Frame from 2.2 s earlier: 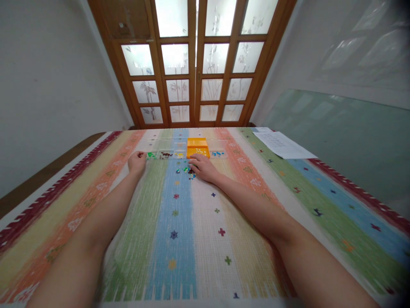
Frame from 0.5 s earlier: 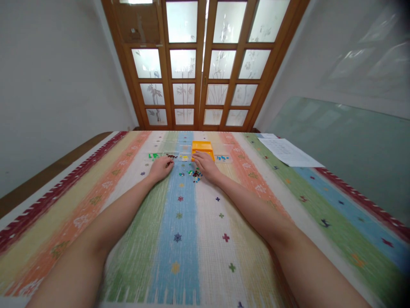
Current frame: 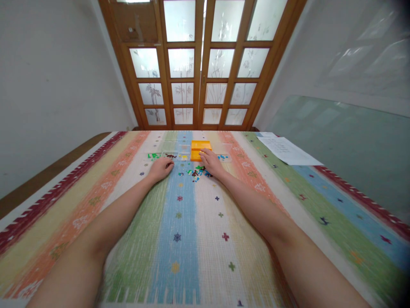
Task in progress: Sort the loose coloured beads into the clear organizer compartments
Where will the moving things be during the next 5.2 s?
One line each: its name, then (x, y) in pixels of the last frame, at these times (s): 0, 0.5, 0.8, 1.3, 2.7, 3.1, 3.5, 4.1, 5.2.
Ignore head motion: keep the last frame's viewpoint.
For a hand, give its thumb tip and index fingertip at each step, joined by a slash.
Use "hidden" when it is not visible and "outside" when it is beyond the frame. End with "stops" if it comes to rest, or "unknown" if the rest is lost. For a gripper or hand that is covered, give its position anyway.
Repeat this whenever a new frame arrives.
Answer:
left hand: (173, 165)/(174, 167) (180, 175)/(181, 175) (179, 172)/(179, 173) (174, 168)/(175, 169) (170, 166)/(171, 166) (154, 156)/(154, 157) (156, 156)/(155, 157) (164, 161)/(165, 162) (184, 176)/(190, 175)
right hand: (201, 156)/(197, 156) (186, 176)/(182, 177) (184, 178)/(180, 179) (192, 165)/(188, 164) (186, 174)/(182, 171) (186, 176)/(181, 173) (183, 180)/(177, 176) (196, 160)/(191, 157) (206, 159)/(205, 161)

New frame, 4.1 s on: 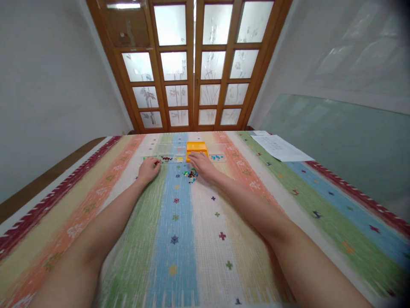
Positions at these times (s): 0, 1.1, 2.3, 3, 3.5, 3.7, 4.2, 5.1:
left hand: (160, 163)/(161, 165) (179, 178)/(185, 177) (177, 174)/(183, 174) (153, 161)/(155, 157) (177, 173)/(182, 169) (182, 178)/(188, 175) (180, 176)/(187, 174) (178, 174)/(184, 173)
right hand: (191, 162)/(186, 159) (201, 159)/(201, 162) (195, 164)/(194, 166) stops

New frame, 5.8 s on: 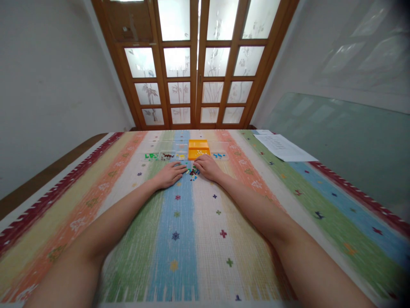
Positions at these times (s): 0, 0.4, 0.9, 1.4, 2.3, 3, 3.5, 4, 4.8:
left hand: (182, 176)/(189, 170) (179, 169)/(184, 163) (154, 153)/(157, 149) (151, 153)/(154, 151) (185, 174)/(190, 169) (183, 170)/(187, 167) stops
right hand: (194, 163)/(193, 164) (194, 164)/(193, 165) (183, 179)/(179, 171) (185, 177)/(178, 172) (195, 161)/(192, 158) (194, 162)/(190, 159) (194, 163)/(190, 164) (190, 170)/(187, 174) (188, 173)/(186, 176)

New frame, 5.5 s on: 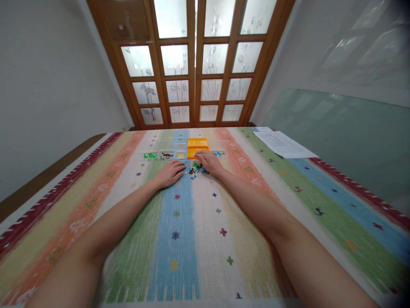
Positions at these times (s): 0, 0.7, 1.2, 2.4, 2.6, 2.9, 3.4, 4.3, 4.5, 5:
left hand: (184, 173)/(188, 168) (187, 171)/(190, 165) (183, 167)/(187, 164) (166, 159)/(169, 156) (171, 162)/(174, 159) (173, 164)/(176, 161) (174, 164)/(177, 162) (187, 175)/(191, 171) stops
right hand: (198, 155)/(194, 157) (201, 154)/(199, 155) (200, 156)/(198, 158) (189, 175)/(188, 176) (190, 175)/(188, 176) (190, 175)/(189, 176) (188, 178)/(184, 176) (201, 156)/(198, 154) (200, 157)/(197, 157) (197, 159)/(195, 160)

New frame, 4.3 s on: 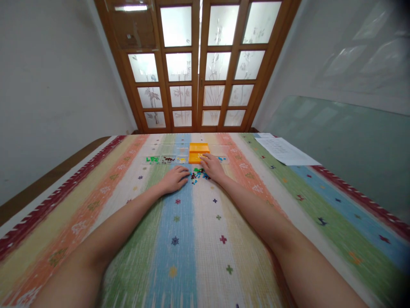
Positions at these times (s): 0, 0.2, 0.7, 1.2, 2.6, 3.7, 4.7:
left hand: (188, 180)/(192, 176) (188, 180)/(194, 176) (187, 178)/(194, 175) (187, 178)/(194, 174) (156, 158)/(160, 156) (185, 176)/(189, 173) (187, 179)/(191, 172)
right hand: (202, 161)/(199, 159) (201, 162)/(198, 162) (198, 164)/(196, 165) (198, 164)/(196, 165) (191, 177)/(187, 178) (201, 162)/(200, 156) (194, 172)/(190, 171)

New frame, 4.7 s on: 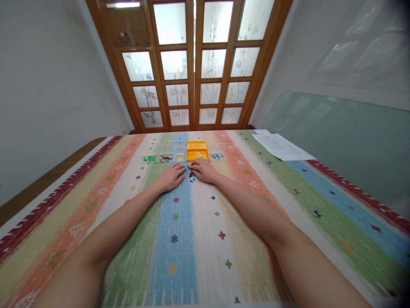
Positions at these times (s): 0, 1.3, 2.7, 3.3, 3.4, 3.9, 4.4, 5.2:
pile of small coloured beads: (193, 175) (193, 175) (193, 175) (193, 175) (193, 175) (193, 175) (189, 175) (182, 175)
left hand: (185, 177)/(189, 170) (184, 173)/(189, 169) (166, 162)/(170, 160) (191, 182)/(196, 175) (194, 188)/(201, 179) (187, 180)/(192, 171) (172, 160)/(177, 161) (188, 182)/(188, 169)
right hand: (192, 170)/(188, 169) (193, 165)/(192, 167) (187, 174)/(183, 172) (212, 151)/(210, 153) (208, 154)/(206, 156) (193, 172)/(188, 168) (178, 185)/(173, 172) (192, 180)/(188, 169)

